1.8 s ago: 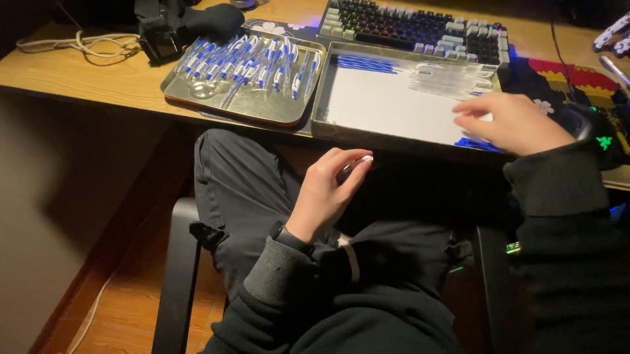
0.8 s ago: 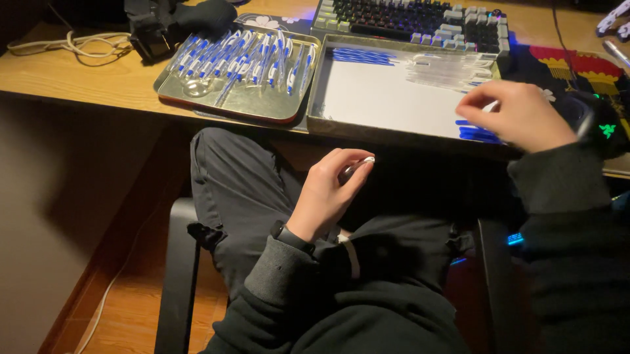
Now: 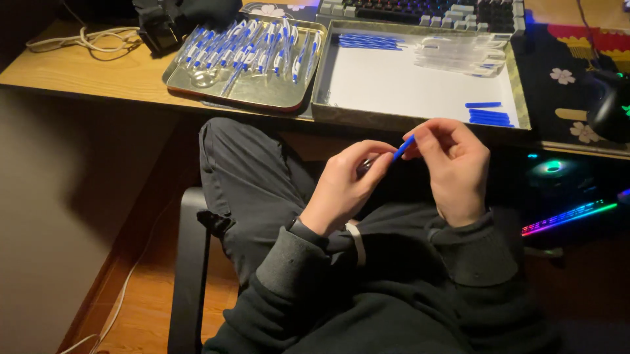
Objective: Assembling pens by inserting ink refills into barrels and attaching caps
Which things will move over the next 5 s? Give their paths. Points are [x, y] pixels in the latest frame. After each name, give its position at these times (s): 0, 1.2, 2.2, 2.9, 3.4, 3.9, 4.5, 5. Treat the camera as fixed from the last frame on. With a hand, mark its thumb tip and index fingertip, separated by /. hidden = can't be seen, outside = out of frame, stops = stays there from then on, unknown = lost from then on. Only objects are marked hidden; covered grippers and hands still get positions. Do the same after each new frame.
clear pen barrel with white clip: [366, 165] [361, 162] [360, 135] [367, 141] [342, 150] [347, 157] [335, 157] [345, 160]
blue pen cap: [404, 148] [389, 150] [405, 133] [415, 141] [386, 162] [384, 156] [381, 148] [394, 157]
left hand: [393, 158]/[397, 147] [387, 158]/[388, 146] [308, 126]/[319, 129] [314, 129]/[329, 133] [337, 139]/[351, 139] [360, 148]/[365, 145] [354, 144]/[359, 141] [365, 149]/[372, 149]
right hand: [418, 127]/[421, 127] [392, 149]/[396, 140] [416, 132]/[412, 129] [418, 140]/[399, 132] [389, 161]/[376, 154] [402, 153]/[390, 148] [399, 141]/[372, 144] [399, 147]/[378, 148]

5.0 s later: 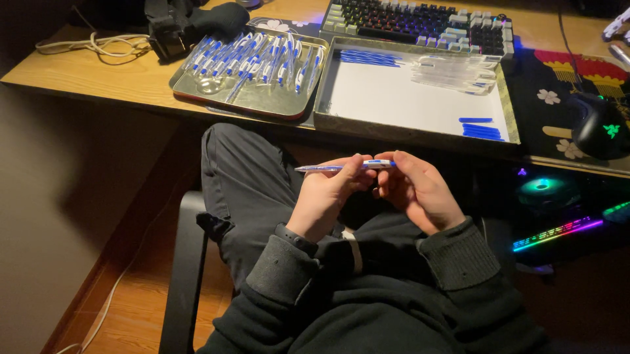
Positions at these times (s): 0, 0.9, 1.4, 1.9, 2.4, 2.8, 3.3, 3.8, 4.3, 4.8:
clear pen barrel with white clip: [345, 166] [347, 167] [344, 165] [344, 165] [363, 182] [380, 173] [349, 129] [281, 66] [292, 52] hidden
blue pen cap: [393, 164] [392, 163] [391, 162] [391, 163] [407, 158] [421, 154] [371, 102] hidden hidden hidden
left hand: [365, 155]/[371, 156] [365, 158]/[374, 158] [368, 160]/[371, 155] [365, 162]/[367, 154] [384, 179]/[392, 160] [344, 157]/[359, 164] [331, 158]/[331, 145] [280, 86]/[277, 80] [283, 68]/[286, 66] [316, 79]/[312, 92]
right hand: [397, 155]/[377, 156] [399, 160]/[379, 160] [404, 148]/[377, 150] [403, 150]/[377, 153] [399, 159]/[392, 160] [408, 160]/[401, 154] [424, 145]/[409, 137] [421, 148]/[413, 136] [426, 148]/[418, 138] [426, 148]/[417, 140]

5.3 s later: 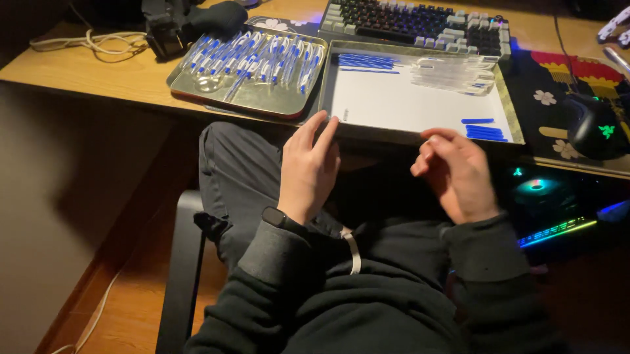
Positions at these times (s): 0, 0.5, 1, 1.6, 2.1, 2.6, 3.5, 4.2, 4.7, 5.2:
clear pen barrel with white clip: hidden hidden hidden hidden [436, 104] [466, 87] [356, 161] [372, 168] stops
left hand: [332, 148]/[335, 119] [325, 158]/[329, 119] [324, 163]/[328, 118] [325, 164]/[329, 119] [330, 164]/[330, 119] [374, 163]/[376, 148] [367, 156]/[372, 165] [382, 170]/[385, 182] [382, 173]/[387, 188] [379, 171]/[384, 187]
right hand: [433, 140]/[423, 133] [466, 105]/[459, 104] [466, 90]/[460, 81] [443, 104]/[451, 84] [446, 106]/[448, 109] [449, 89]/[466, 75] [390, 89]/[382, 80] [354, 102]/[354, 98] [351, 88]/[357, 85] [356, 83]/[363, 81]

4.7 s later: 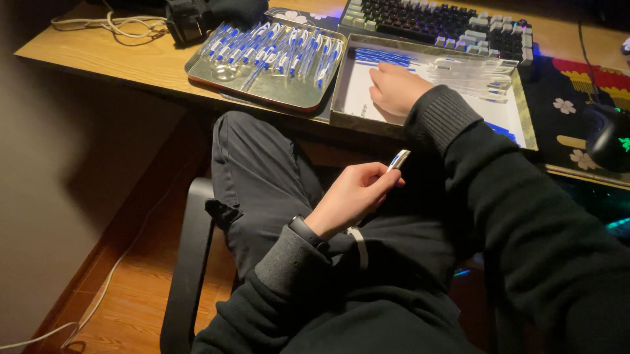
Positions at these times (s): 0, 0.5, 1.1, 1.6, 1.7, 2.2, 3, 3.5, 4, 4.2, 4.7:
clear pen barrel with white clip: [392, 169] [391, 168] [391, 166] [389, 165] [387, 162] [374, 158] [393, 165] [390, 170] [389, 175] [390, 174] [394, 168]
small metal spring: [364, 110] [364, 110] [359, 108] [355, 105] [359, 100] [403, 86] hidden hidden hidden hidden hidden
left hand: [399, 173]/[403, 188] [396, 171]/[400, 188] [398, 175]/[399, 186] [395, 170]/[400, 186] [392, 167]/[399, 183] [380, 161]/[382, 149] [400, 171]/[403, 160] [397, 176]/[401, 164] [398, 181]/[398, 169] [399, 180]/[397, 169] [399, 177]/[398, 164]
right hand: [371, 86]/[377, 84] [376, 82]/[383, 80] [350, 113]/[355, 109] [362, 101]/[361, 110] [363, 90]/[362, 94] [405, 89]/[404, 80] [408, 168]/[407, 165] [419, 161]/[417, 161] [416, 167]/[411, 166] [414, 167]/[408, 170] [430, 137]/[422, 147]

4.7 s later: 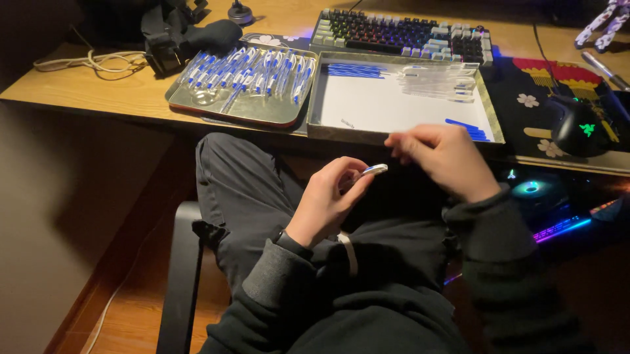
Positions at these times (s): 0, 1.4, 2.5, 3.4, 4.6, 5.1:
clear pen barrel with white clip: [366, 173] [355, 168] [350, 165] [345, 166] [343, 147] [348, 153]
thin blue ink refill: hidden hidden [381, 89] [427, 112] [409, 118] [408, 124]
left hand: [372, 180]/[369, 169] [358, 174]/[357, 160] [354, 170]/[352, 164] [359, 167]/[350, 165] [359, 146]/[360, 133] [372, 149]/[370, 140]
right hand: [395, 141]/[390, 150] [347, 92]/[375, 99] [386, 87]/[379, 73] [432, 104]/[443, 88] [416, 112]/[450, 91] [414, 119]/[450, 98]

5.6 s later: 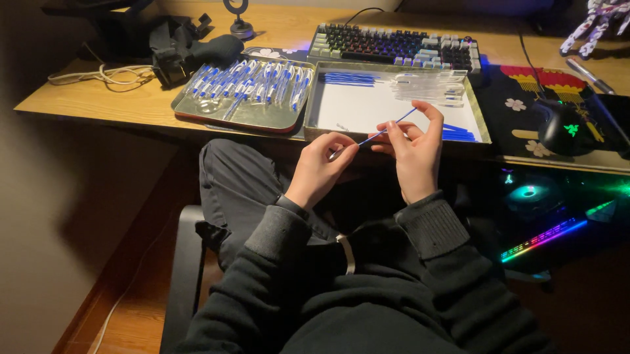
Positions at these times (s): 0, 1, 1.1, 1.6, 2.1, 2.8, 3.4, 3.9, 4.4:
clear pen barrel with white clip: [338, 153] [341, 157] [343, 157] [341, 157] [344, 158] [346, 160] [351, 164] stops
thin blue ink refill: [388, 127] [374, 139] [375, 138] hidden hidden hidden hidden hidden hidden
blue pen cap: hidden hidden hidden hidden hidden [424, 107] [378, 152] stops
left hand: [358, 149]/[355, 142] [361, 157]/[356, 147] [358, 160]/[358, 146] [357, 159]/[356, 145] [355, 158]/[357, 149] [362, 162]/[365, 144] [373, 161]/[374, 150] [371, 161]/[370, 153] [370, 162]/[369, 153]
right hand: [393, 124]/[417, 103] [399, 122]/[401, 117] [400, 122]/[402, 116] [426, 112]/[428, 104] [454, 125]/[447, 128] [422, 109]/[419, 88] [385, 142]/[393, 135] [382, 146]/[390, 140] [382, 150]/[387, 142]

